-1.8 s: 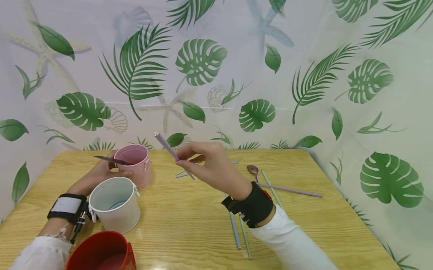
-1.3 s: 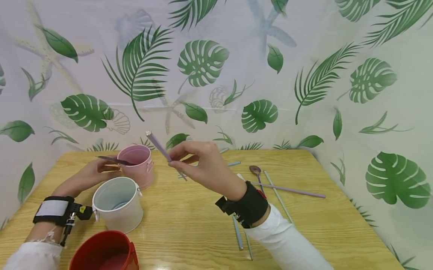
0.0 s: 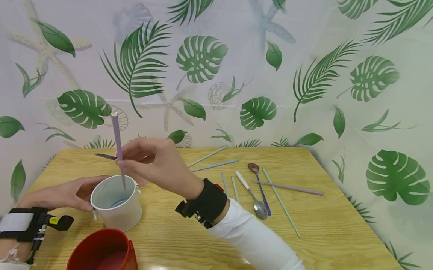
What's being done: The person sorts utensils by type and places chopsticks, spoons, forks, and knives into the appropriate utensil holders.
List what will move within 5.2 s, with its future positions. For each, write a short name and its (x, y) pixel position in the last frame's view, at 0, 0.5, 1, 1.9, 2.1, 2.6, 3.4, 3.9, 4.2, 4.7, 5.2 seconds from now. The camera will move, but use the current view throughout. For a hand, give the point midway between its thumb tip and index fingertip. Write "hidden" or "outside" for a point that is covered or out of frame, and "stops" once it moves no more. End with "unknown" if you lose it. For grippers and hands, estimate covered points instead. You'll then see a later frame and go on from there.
purple chopstick: (120, 155) (111, 181) (107, 200) (93, 207) stops
right hand: (135, 160) (131, 183) (131, 199) (120, 205) (119, 203) (142, 195) (223, 169) (260, 157) (273, 160) (281, 174) (283, 180)

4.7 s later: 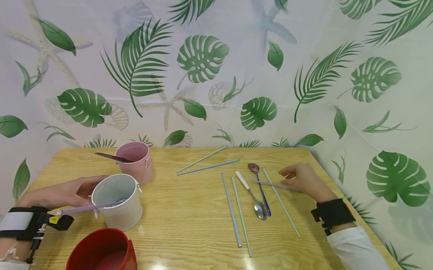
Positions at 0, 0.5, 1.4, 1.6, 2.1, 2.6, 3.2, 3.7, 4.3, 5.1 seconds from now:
purple chopstick: (288, 187) (283, 186) (285, 187) (285, 187) (285, 187) (285, 186) (285, 185) (279, 180) (259, 170) (223, 160)
right hand: (281, 174) (283, 180) (283, 184) (283, 183) (283, 184) (284, 183) (283, 182) (278, 176) (261, 168) (230, 159)

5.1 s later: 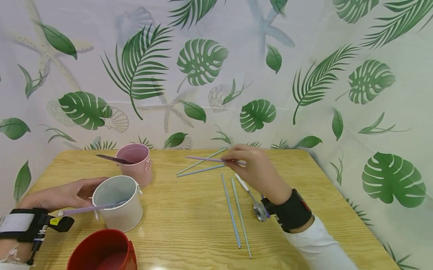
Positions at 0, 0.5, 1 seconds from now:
purple chopstick: (223, 160) (199, 162) (177, 168)
right hand: (230, 161) (208, 164) (185, 169)

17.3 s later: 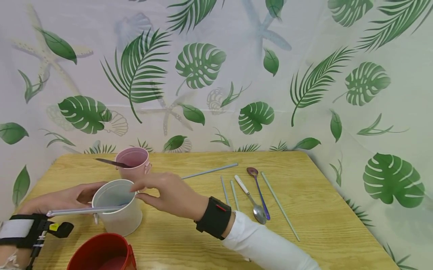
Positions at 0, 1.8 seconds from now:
right hand: (149, 191) (202, 158)

